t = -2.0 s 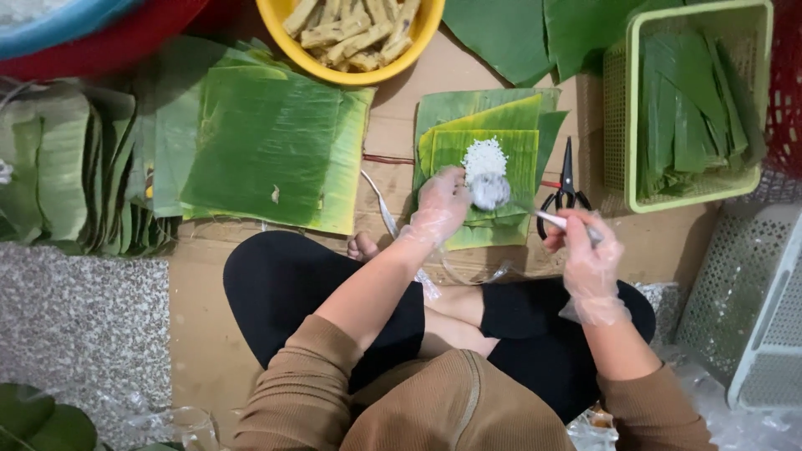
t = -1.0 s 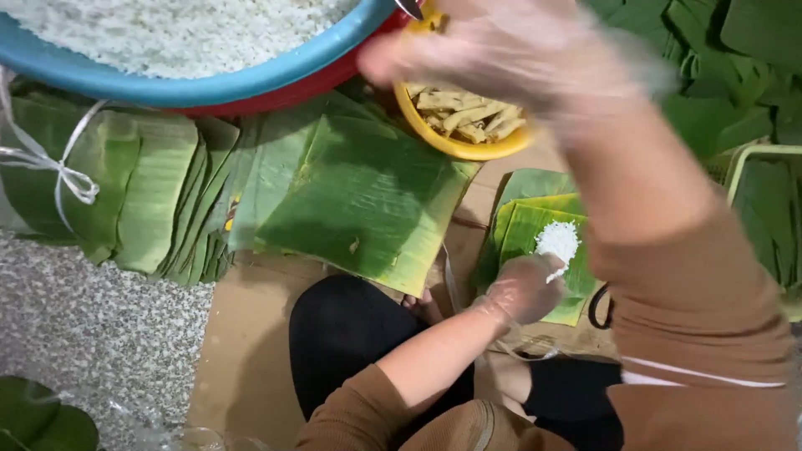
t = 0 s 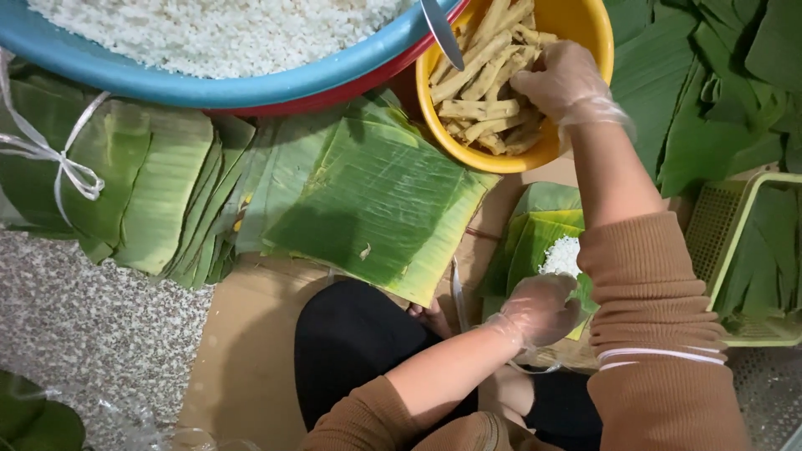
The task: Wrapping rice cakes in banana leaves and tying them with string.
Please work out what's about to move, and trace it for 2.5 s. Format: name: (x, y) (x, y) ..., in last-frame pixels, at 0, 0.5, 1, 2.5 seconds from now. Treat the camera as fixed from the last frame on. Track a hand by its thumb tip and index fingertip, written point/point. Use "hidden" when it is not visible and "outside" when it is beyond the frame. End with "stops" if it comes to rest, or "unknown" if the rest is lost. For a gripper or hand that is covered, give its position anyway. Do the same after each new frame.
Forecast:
right hand: (521, 82)/(534, 80) (550, 49)/(557, 35) (481, 111)/(498, 115) (510, 98)/(509, 85)

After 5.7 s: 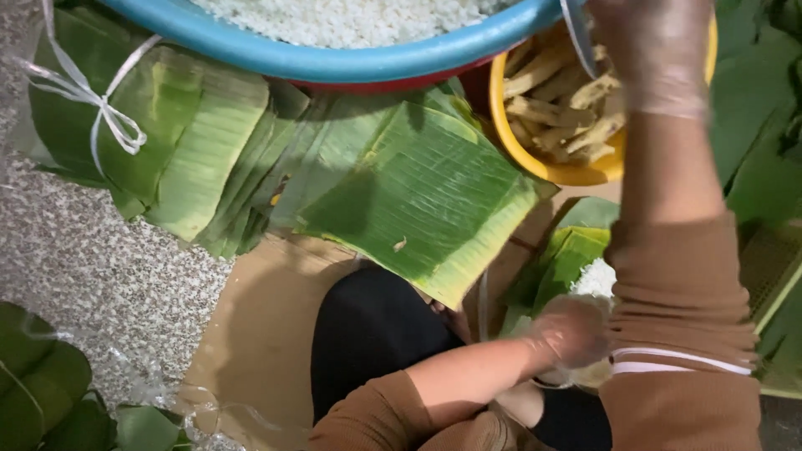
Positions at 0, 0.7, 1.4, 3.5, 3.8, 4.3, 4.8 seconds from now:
metal spoon: (578, 35) hidden hidden hidden (767, 314) (640, 373) (631, 371)
left hand: (595, 335)/(607, 310) (567, 291)/(557, 289) (570, 292)/(552, 289) (594, 297)/(566, 315) (551, 303)/(550, 301) (557, 297)/(558, 281) (563, 305)/(571, 285)
right hand: outside (595, 305)/(609, 304) (593, 304)/(601, 321) unknown

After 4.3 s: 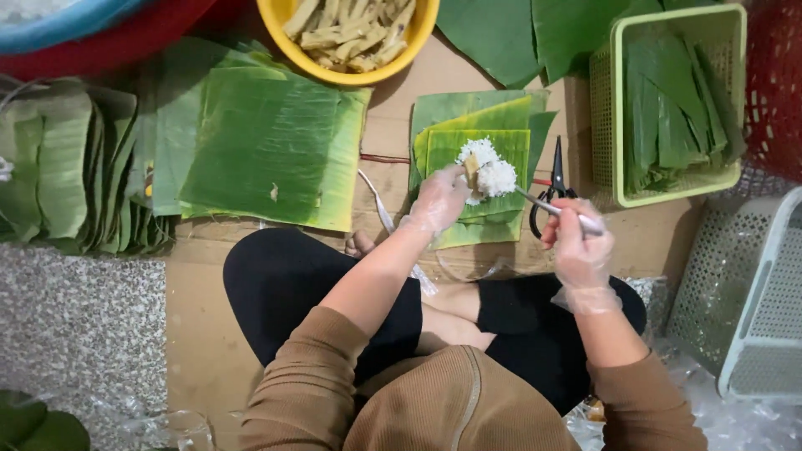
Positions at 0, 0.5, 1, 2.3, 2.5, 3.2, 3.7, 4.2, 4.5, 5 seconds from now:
metal spoon: (536, 202) (509, 193) (492, 185) outside outside outside outside hidden hidden hidden
banana leaf wrapper: (479, 167) (479, 167) (479, 167) (479, 167) (479, 167) (479, 167) (467, 162) (470, 155) (471, 154) (458, 154)
left hand: (465, 183)/(467, 174) (467, 185)/(471, 167) (471, 181)/(470, 159) (469, 173)/(474, 168) (470, 168)/(472, 155) (460, 167)/(459, 141) (426, 154)/(399, 155) (449, 156)/(431, 163) stops
right hand: (568, 208)/(553, 203) (526, 219)/(519, 207) (487, 234)/(483, 217) outside unknown

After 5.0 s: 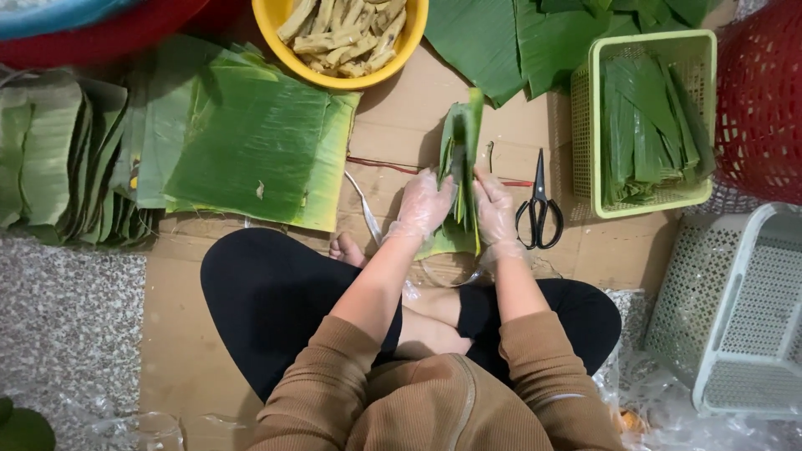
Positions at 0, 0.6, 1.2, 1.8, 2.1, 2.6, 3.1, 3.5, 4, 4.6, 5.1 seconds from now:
banana leaf wrapper: (461, 173) (456, 174) (443, 174) (440, 174) (437, 173) (444, 171) (456, 176) (452, 181) (457, 181) (455, 177) (458, 175)
red tying string: (406, 169) (406, 169) (406, 169) (406, 169) (406, 169) (406, 169) (406, 169) (406, 169) (406, 169) (450, 174) (467, 173)
left hand: (453, 176)/(439, 183) (447, 176)/(439, 186) (427, 181)/(426, 189) (430, 186)/(426, 192) (427, 179)/(427, 191) (427, 180)/(429, 192) (442, 203)/(448, 176) (444, 204)/(455, 176) (459, 191)/(460, 171) (460, 204)/(466, 165) (454, 194)/(445, 144)
right hand: (472, 184)/(473, 169) (462, 190)/(463, 169) (440, 190)/(431, 174) (443, 195)/(435, 171) (443, 196)/(435, 170) (446, 207)/(437, 167) (450, 168)/(478, 155) (444, 205)/(462, 161) (468, 207)/(475, 159) (474, 185)/(472, 188) (464, 190)/(462, 184)

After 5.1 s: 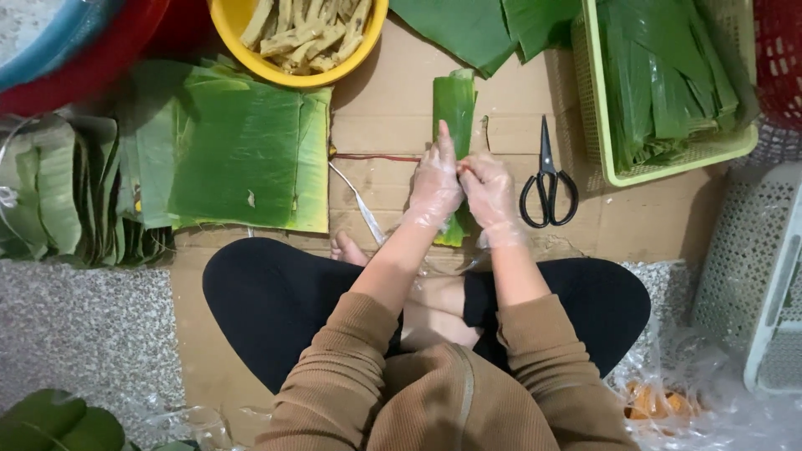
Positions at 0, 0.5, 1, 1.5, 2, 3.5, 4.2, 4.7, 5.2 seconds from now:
red tying string: (416, 159) (433, 158) (437, 158) (460, 171) (449, 171) (460, 162) (469, 156) (468, 157) (474, 149)
left hand: (458, 176)/(439, 124) (412, 165)/(414, 156) (434, 195)/(426, 196) (444, 169)/(452, 177) (444, 174)/(445, 171) (452, 167)/(439, 180) (456, 162)/(451, 174) stops
right hand: (462, 170)/(458, 165) (444, 166)/(443, 159) (441, 163)/(442, 155) (443, 170)/(442, 160) (453, 163)/(446, 154) (465, 163)/(472, 166) (501, 131)/(494, 149) (506, 122)/(495, 150) (463, 165)/(464, 158)

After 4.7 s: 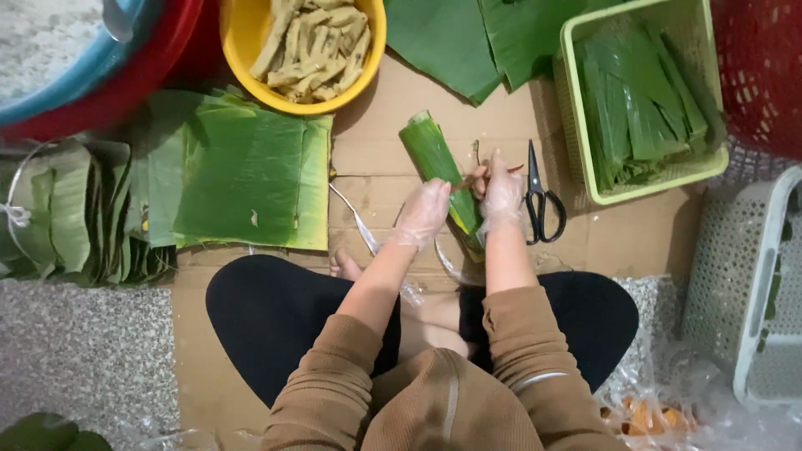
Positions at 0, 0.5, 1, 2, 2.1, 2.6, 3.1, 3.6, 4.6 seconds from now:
banana leaf wrapper: (446, 180) (447, 182) (451, 188) (451, 187) (452, 188) (449, 191) (457, 183) (447, 194) (462, 184)
left hand: (448, 187)/(443, 200) (448, 185)/(443, 199) (458, 187)/(451, 186) (452, 197)/(456, 191) (450, 196)/(458, 186) (459, 199)/(452, 195) (452, 197)/(448, 187) (420, 176)/(407, 188) (412, 213)/(405, 217)
right hand: (498, 151)/(488, 177) (459, 190)/(460, 184) (448, 195)/(448, 189) (455, 191)/(454, 182) (458, 190)/(455, 183) (454, 192)/(461, 192) (452, 208)/(475, 180) (471, 209)/(452, 173) (469, 165)/(496, 162)

